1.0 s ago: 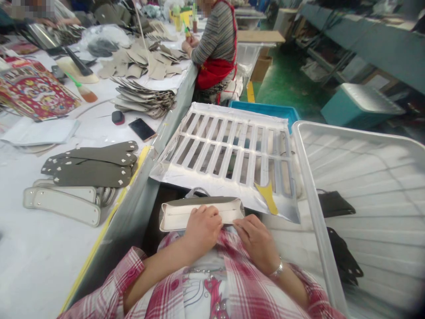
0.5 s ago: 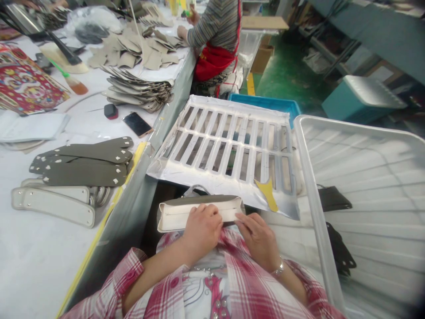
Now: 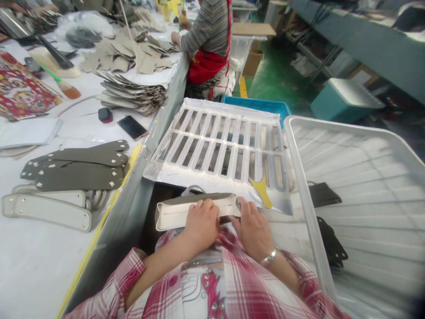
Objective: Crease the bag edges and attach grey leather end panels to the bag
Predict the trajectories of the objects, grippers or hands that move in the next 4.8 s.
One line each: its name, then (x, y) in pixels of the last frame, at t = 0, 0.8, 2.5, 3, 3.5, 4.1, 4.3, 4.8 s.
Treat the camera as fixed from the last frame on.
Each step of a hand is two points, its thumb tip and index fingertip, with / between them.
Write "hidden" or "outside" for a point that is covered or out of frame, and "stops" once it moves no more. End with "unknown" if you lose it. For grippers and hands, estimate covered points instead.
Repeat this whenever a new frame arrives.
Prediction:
grey leather bag with cream base: (198, 212) (196, 209) (192, 208) (185, 208) (184, 206) (197, 211) (202, 211) (204, 208)
left hand: (217, 217)/(215, 217) (210, 217)/(209, 213) (182, 218)/(179, 216) (158, 217)/(159, 219) (154, 218)/(153, 221) (163, 218)/(171, 201) (192, 221)/(199, 200) (215, 224)/(219, 195)
right hand: (232, 215)/(237, 210) (222, 214)/(219, 224) unknown

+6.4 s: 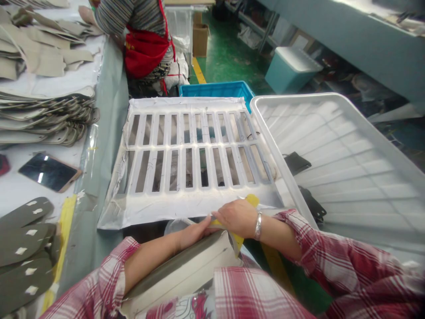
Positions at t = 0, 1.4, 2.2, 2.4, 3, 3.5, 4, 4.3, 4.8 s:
grey leather bag with cream base: (185, 275) (181, 282) (187, 298) (188, 278) (190, 289) (189, 290) (190, 293) (190, 292) (192, 283)
yellow plastic creasing tool: (240, 217) (243, 227) (253, 262) (258, 266) (259, 258) (232, 236) (265, 253) (254, 249) (256, 249)
left hand: (211, 214)/(231, 238) (215, 232)/(222, 235) (235, 256)/(227, 232) (241, 279)/(222, 228) (233, 264)/(236, 229) (231, 259)/(238, 232) (229, 262)/(240, 237) (229, 268)/(231, 236) (233, 264)/(227, 227)
right hand: (212, 214)/(224, 221) (213, 223)/(219, 227) (265, 274)/(252, 267) (270, 281)/(259, 273) (263, 272)/(260, 265) (232, 235)/(225, 237) (270, 267)/(264, 261) (260, 268)/(253, 260) (266, 265)/(260, 257)

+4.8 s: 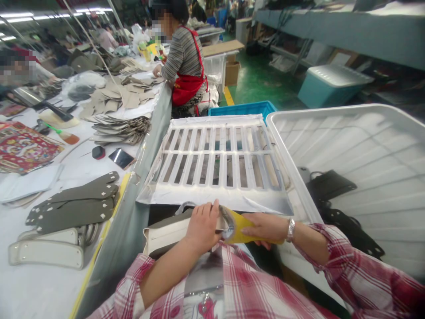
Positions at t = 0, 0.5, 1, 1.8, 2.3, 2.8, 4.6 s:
grey leather bag with cream base: (186, 232) (183, 232) (180, 230) (176, 230) (180, 231) (177, 229) (170, 235)
yellow plastic creasing tool: (244, 229) (240, 228) (238, 227) (223, 230) (246, 207) (216, 196) (196, 203)
left hand: (220, 232)/(218, 201) (217, 231)/(223, 201) (217, 230)/(222, 200) (204, 235)/(209, 202) (212, 241)/(209, 209) (211, 230)/(210, 207) (194, 240)/(190, 216)
right hand: (242, 231)/(243, 231) (234, 228)/(238, 230) (229, 227)/(235, 234) (215, 224)/(222, 238) (233, 206)/(237, 206) (210, 195)/(214, 200) (190, 207)/(196, 209)

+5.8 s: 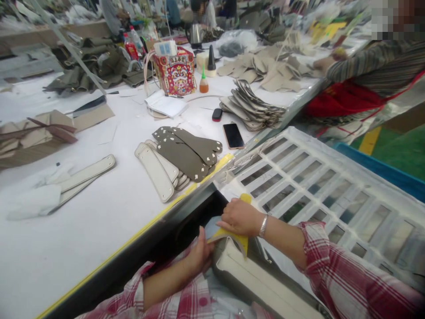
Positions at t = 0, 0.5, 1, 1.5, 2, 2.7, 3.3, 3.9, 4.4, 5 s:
grey leather bag with cream base: (264, 285) (264, 284) (263, 283) (263, 281) (265, 289) (261, 287) (264, 287) (270, 300) (271, 298) (272, 296)
yellow plastic creasing tool: (238, 226) (236, 227) (233, 223) (240, 231) (255, 257) outside outside outside (217, 305) (211, 290)
right hand: (218, 224)/(229, 223) (217, 237)/(225, 230) (215, 227)/(222, 221) (217, 227)/(226, 228) (236, 237)/(240, 241) (310, 287)/(298, 292) outside outside/(233, 314) (217, 292)/(214, 291) (215, 286)/(207, 285)

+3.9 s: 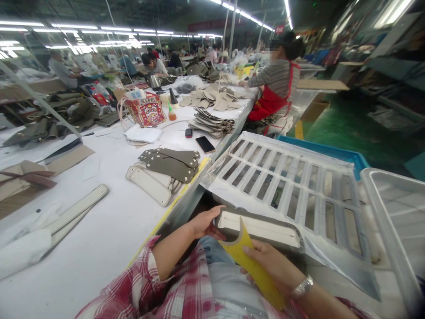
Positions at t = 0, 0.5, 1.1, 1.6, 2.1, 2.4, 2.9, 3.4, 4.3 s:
grey leather bag with cream base: (259, 232) (258, 230) (258, 227) (263, 228) (263, 229) (262, 229) (268, 230) (251, 223) (239, 220)
yellow plastic creasing tool: (251, 261) (228, 251) (220, 242) (227, 240) (227, 239) (224, 240) (232, 237) (231, 213) (230, 177)
right hand: (242, 246)/(239, 250) (225, 239)/(224, 246) (221, 235)/(217, 244) (228, 232)/(225, 243) (226, 230)/(223, 237) (224, 229)/(221, 237) (232, 228)/(230, 236) unknown

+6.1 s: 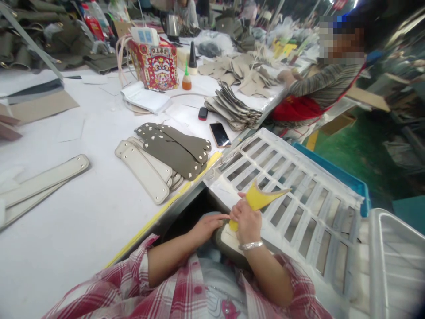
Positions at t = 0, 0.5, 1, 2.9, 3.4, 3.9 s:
grey leather bag with cream base: (242, 248) (242, 253) (246, 254) (267, 262) stops
yellow plastic creasing tool: (251, 203) (249, 203) (247, 203) hidden (315, 265) (315, 265)
grey leather panel with metal studs: (173, 156) (173, 156) (173, 156) (173, 156) (194, 239) (269, 266)
left hand: (224, 225)/(233, 220) (222, 221)/(229, 221) (218, 234)/(226, 218) (163, 198)/(160, 188) (181, 250)/(181, 247) (231, 235)/(221, 244)

